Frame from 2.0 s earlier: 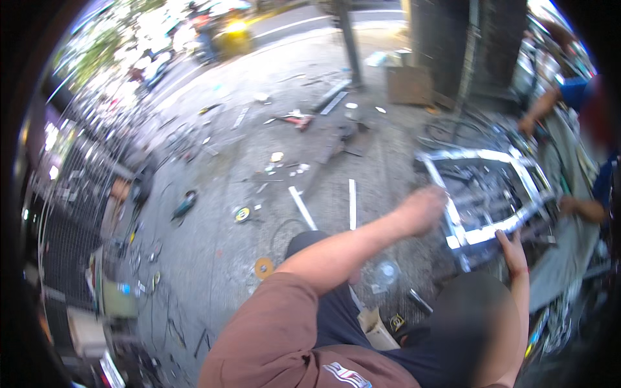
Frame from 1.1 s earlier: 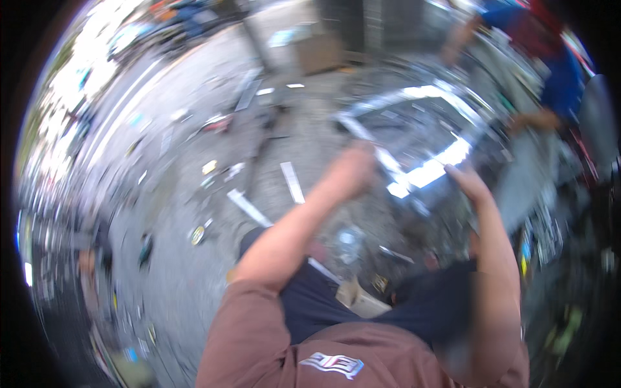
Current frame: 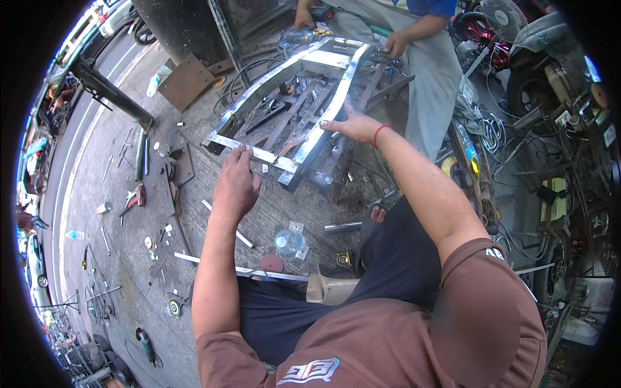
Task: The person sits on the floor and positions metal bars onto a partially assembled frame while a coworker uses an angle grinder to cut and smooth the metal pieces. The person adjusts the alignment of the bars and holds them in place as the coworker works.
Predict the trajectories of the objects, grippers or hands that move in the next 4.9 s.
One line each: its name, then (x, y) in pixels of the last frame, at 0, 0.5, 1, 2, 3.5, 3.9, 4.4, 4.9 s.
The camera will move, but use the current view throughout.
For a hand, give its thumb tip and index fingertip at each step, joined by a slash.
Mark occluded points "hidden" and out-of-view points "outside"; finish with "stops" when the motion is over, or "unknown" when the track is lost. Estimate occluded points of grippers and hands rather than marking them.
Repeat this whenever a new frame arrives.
left hand: (252, 174)/(249, 151) (251, 174)/(248, 150) (252, 172)/(249, 150) (253, 174)/(249, 150) (257, 158)/(262, 143) (258, 164)/(264, 144) (254, 168)/(254, 146) (260, 164)/(257, 145)
right hand: (322, 128)/(350, 99) (322, 128)/(350, 99) (322, 128)/(351, 99) (323, 127)/(349, 99) (336, 123)/(347, 108) (337, 125)/(345, 111) (317, 131)/(347, 101) (322, 128)/(350, 104)

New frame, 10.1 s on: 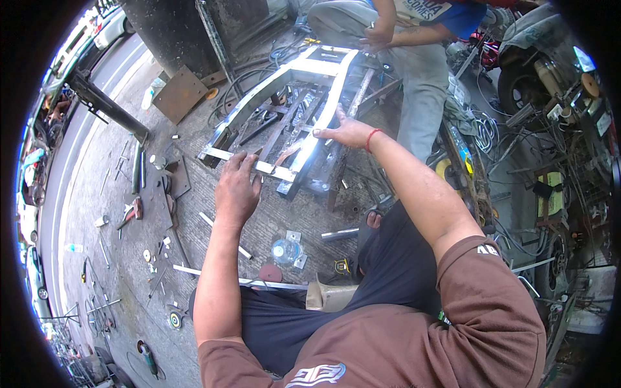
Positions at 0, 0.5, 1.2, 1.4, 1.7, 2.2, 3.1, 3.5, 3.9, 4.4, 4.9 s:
right hand: (315, 136)/(341, 107) (319, 137)/(341, 111) (319, 137)/(345, 109) (319, 138)/(346, 109) (319, 138)/(346, 108) (320, 138)/(347, 108) (312, 128)/(331, 129) (312, 130)/(327, 131) (315, 127)/(332, 129) stops

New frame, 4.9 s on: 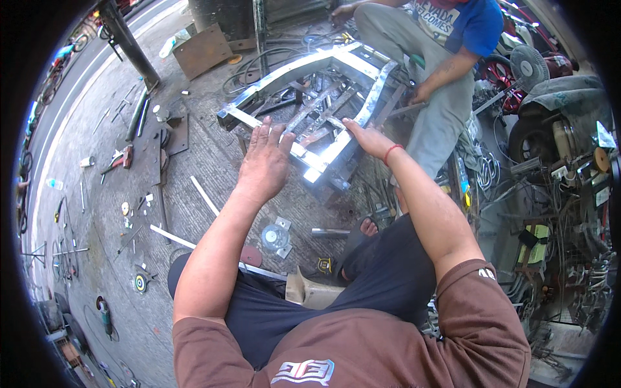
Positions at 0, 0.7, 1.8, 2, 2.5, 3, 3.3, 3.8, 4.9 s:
shiny metal swingarm frame on a steel jig: (316, 106) (321, 103) (321, 107) (318, 109) (311, 123) (314, 115) (318, 111) (288, 84) (287, 104)
left hand: (280, 157)/(289, 133) (278, 157)/(286, 135) (283, 152)/(284, 138) (283, 156)/(283, 143) (270, 173)/(271, 165) (256, 169)/(258, 164) (251, 163)/(245, 164) (206, 116)/(206, 112) (224, 162)/(226, 146)
right hand: (344, 120)/(356, 127) (340, 121)/(344, 128) (342, 114)/(344, 125) (343, 118)/(344, 127) (338, 133)/(338, 145) (327, 128)/(346, 139) (324, 120)/(364, 126) (336, 54)/(331, 50) (341, 46)/(325, 73)

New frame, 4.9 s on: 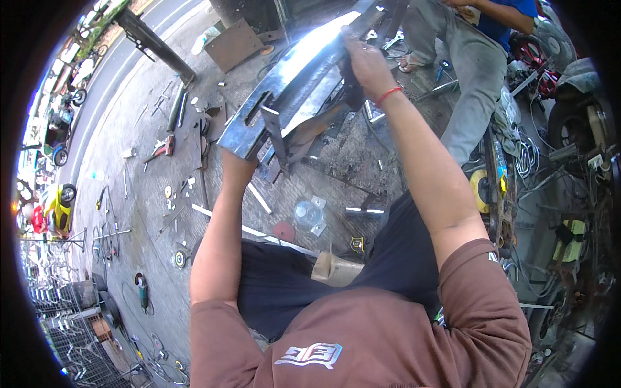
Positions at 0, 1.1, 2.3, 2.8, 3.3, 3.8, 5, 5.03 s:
shiny metal swingarm frame on a steel jig: (306, 87) (320, 73) (305, 76) stops
left hand: (254, 143)/(255, 129) (261, 123)/(262, 114) (244, 137)/(249, 135) (244, 135)/(249, 139) (247, 136)/(251, 140) (247, 138)/(252, 139) (253, 139)/(250, 133) (253, 139)/(250, 133)
right hand: (347, 30)/(339, 56) (353, 39)/(349, 26) (322, 32)/(330, 64) stops

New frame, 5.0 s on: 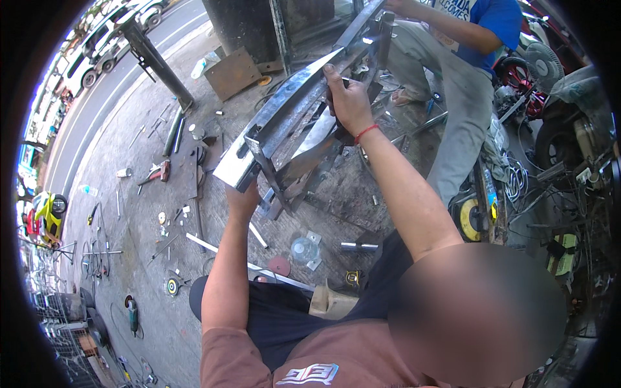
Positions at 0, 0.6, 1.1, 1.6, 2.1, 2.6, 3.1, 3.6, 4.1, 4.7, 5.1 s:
shiny metal swingarm frame on a steel jig: (305, 113) (307, 114) (306, 114) (306, 116) (310, 114) (341, 126) (362, 151) (360, 158) stops
left hand: (253, 175)/(250, 168) (249, 173)/(252, 177) (252, 176)/(252, 170) (249, 172)/(252, 176) (254, 177)/(255, 171) (288, 184)/(285, 178) (319, 187)/(308, 188) (324, 203)/(320, 198) (320, 207)/(319, 198) (315, 222)/(316, 214) (325, 213)/(319, 205)
right hand: (328, 70)/(334, 101) (330, 69)/(334, 102) (329, 71)/(332, 101) (329, 71)/(335, 102) (335, 70)/(336, 101) (378, 78)/(368, 82) (432, 126)/(413, 140) (434, 155)/(416, 160) (427, 157)/(408, 163) (422, 155)/(405, 167) (428, 153)/(410, 162)

